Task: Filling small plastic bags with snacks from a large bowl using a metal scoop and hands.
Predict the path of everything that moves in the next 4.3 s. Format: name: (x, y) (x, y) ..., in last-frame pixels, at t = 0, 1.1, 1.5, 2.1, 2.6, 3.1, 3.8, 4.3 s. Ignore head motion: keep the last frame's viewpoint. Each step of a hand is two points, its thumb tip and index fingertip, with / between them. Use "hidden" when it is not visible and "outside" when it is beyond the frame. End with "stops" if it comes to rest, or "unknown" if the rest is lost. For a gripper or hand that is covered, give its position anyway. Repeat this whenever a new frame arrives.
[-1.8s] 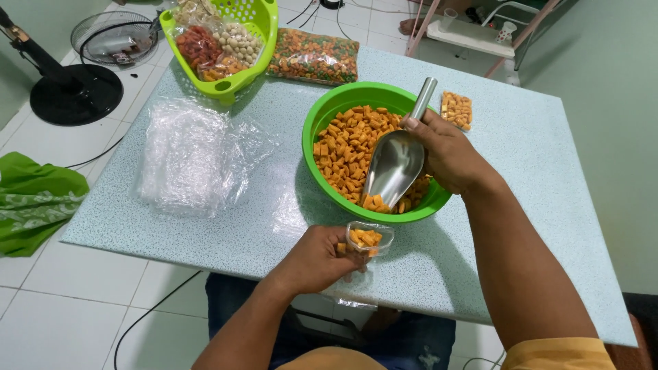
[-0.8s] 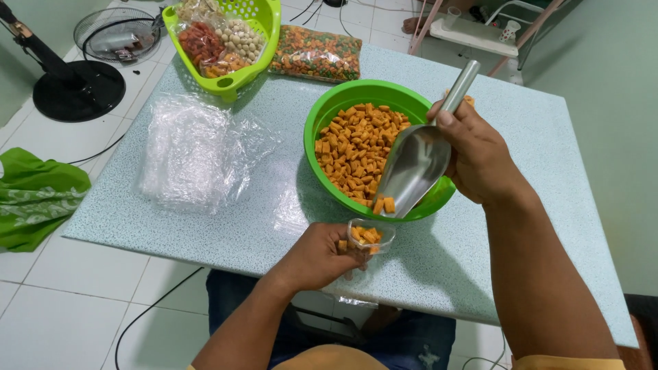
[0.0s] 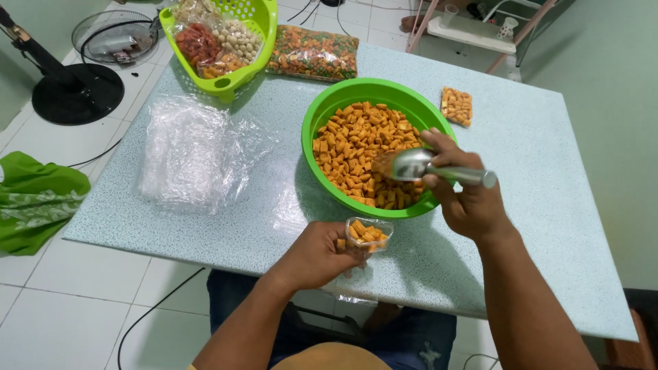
metal scoop: (419, 166) (416, 185) stops
small clear plastic bag of snacks: (363, 244) (388, 296) (391, 313) (394, 327) (388, 302) (385, 301) (384, 292) (368, 263)
left hand: (368, 256)/(374, 249) (395, 304)/(403, 294) (407, 328)/(411, 311) (408, 345)/(410, 328) (402, 309)/(403, 295) (393, 307)/(401, 291) (386, 303)/(395, 299) (381, 272)/(388, 264)
right hand: (422, 175)/(432, 162) (409, 305)/(408, 296) (419, 307)/(420, 301) (403, 306)/(393, 302) (414, 316)/(409, 298) (410, 308)/(392, 286) (410, 300)/(400, 275) (452, 254)/(488, 199)

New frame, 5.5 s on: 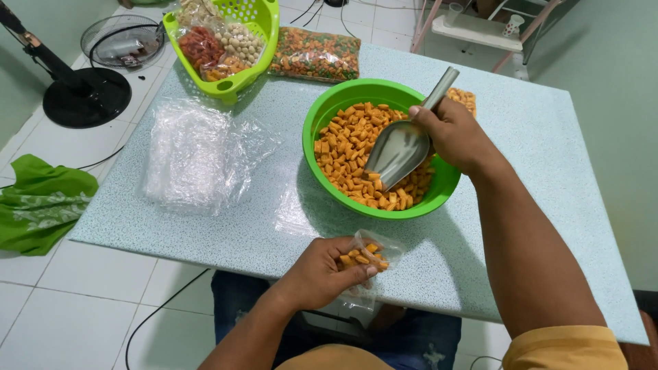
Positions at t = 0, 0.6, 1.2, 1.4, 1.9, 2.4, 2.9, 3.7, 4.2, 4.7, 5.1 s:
metal scoop: (406, 141) (407, 142) (400, 153) (404, 150) (420, 158) (410, 179) (419, 139) (412, 149) (409, 155) (412, 166) (404, 144)
left hand: (373, 267)/(381, 263) (373, 270)/(380, 261) (373, 269)/(381, 252) (373, 269)/(382, 251) (370, 265)/(380, 246) (371, 266)/(375, 251) (371, 274)/(381, 229) (372, 275)/(383, 240) stops
right hand: (412, 109)/(415, 125) (415, 110)/(417, 125) (404, 119)/(411, 136) (410, 117)/(415, 136) (429, 119)/(432, 137) (416, 158)/(416, 162) (438, 107)/(436, 119) (423, 114)/(423, 127) (416, 119)/(425, 139) (419, 127)/(422, 138) (417, 109)/(416, 123)

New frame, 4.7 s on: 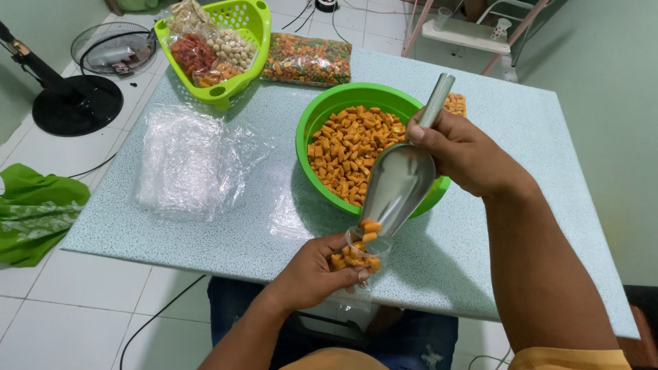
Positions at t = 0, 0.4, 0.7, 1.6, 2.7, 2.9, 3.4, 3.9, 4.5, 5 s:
metal scoop: (405, 170) (396, 148) (384, 148) (386, 154) (384, 138) (377, 144) (382, 157) (385, 155) (391, 159) (395, 158)
right hand: (410, 131)/(413, 142) (408, 114)/(408, 127) (395, 114)/(395, 129) (395, 119)/(392, 132) (398, 104)/(395, 123) (389, 109)/(387, 125) (387, 123)/(388, 129) (391, 118)/(386, 133) (393, 125)/(396, 134) (398, 121)/(396, 132)

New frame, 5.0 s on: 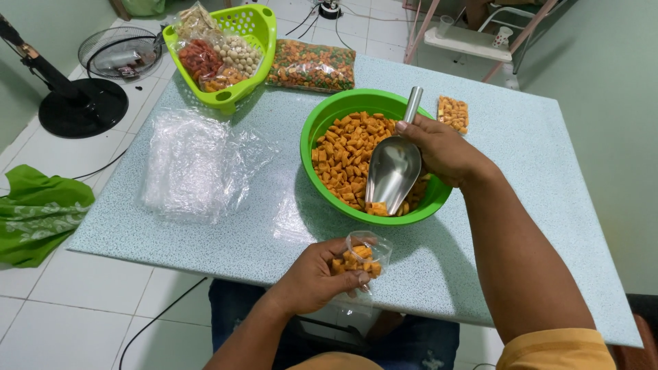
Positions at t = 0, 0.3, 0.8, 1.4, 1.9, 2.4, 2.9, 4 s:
metal scoop: (396, 161) (390, 160) (406, 154) (394, 178) (398, 144) (388, 143) (387, 149) (409, 142)
left hand: (367, 277)/(377, 243) (365, 276)/(377, 242) (366, 275)/(376, 241) (367, 274)/(373, 258) (366, 276)/(376, 245) stops
right hand: (399, 125)/(397, 136) (392, 124)/(394, 136) (411, 114)/(414, 132) (397, 139)/(402, 150) (414, 109)/(413, 119) (403, 110)/(405, 121) (398, 116)/(398, 130) (431, 106)/(428, 113)

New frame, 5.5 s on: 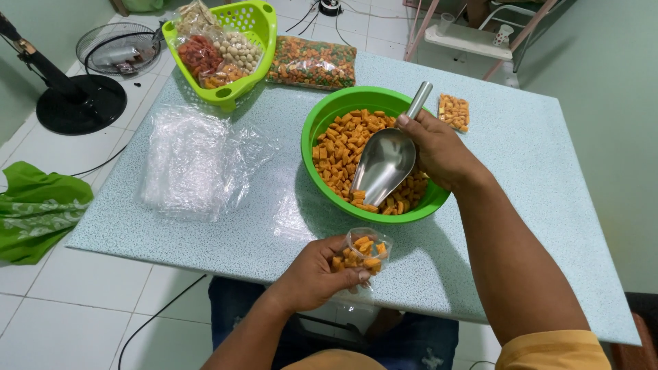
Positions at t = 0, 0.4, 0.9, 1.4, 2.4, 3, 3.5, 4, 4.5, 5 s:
metal scoop: (390, 154) (381, 149) (374, 149) (387, 145) (422, 166) stops
small clear plastic bag of snacks: (361, 257) (361, 257) (360, 257) (361, 257) (356, 259) (355, 257) (365, 269) (388, 288) (398, 301) (391, 291)
left hand: (367, 274)/(378, 243) (367, 275)/(377, 243) (367, 275)/(377, 244) (367, 274)/(377, 240) (368, 276)/(374, 245) (365, 276)/(371, 244) (380, 284)/(386, 253) (398, 315)/(404, 288) (407, 329)/(408, 309) (402, 303)/(404, 299)
right hand: (399, 119)/(400, 129) (391, 115)/(388, 122) (380, 112)/(381, 120) (397, 111)/(394, 125) (444, 141)/(437, 131) (494, 141)/(514, 133) (385, 285)/(377, 266) (419, 300)/(412, 286) (430, 283)/(412, 252) (431, 268)/(422, 249)

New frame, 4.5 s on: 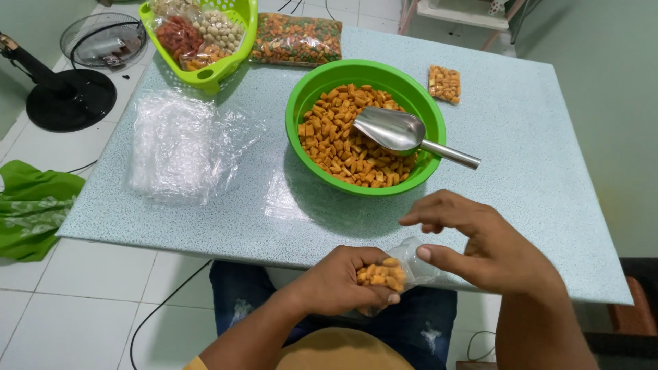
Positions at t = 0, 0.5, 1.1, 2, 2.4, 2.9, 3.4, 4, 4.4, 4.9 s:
metal scoop: (405, 135) (405, 135) (405, 135) (405, 135) (405, 135) (461, 152) (453, 116) (434, 146) (436, 146) (427, 154)
small clear plastic bag of snacks: (389, 273) (381, 265) (377, 261) (340, 213) (340, 217) (360, 228) (370, 234) (378, 237) stops
large green bowl of snacks: (366, 127) (366, 127) (366, 127) (392, 132) (418, 151) stops
left hand: (397, 300)/(399, 281) (392, 275)/(394, 271) (389, 284)/(391, 268) (358, 230)/(352, 210) (357, 236)/(352, 214) (375, 253)/(372, 227) (380, 257)/(382, 235) (383, 259)/(385, 238) stops
right hand: (416, 253)/(398, 223) (417, 238)/(407, 219) (401, 272)/(401, 260) (424, 195)/(421, 180) (456, 216)/(455, 203) (498, 178)/(512, 159) (471, 98)/(469, 103) (451, 123)/(451, 125) (454, 117)/(451, 125) (441, 123)/(441, 127)

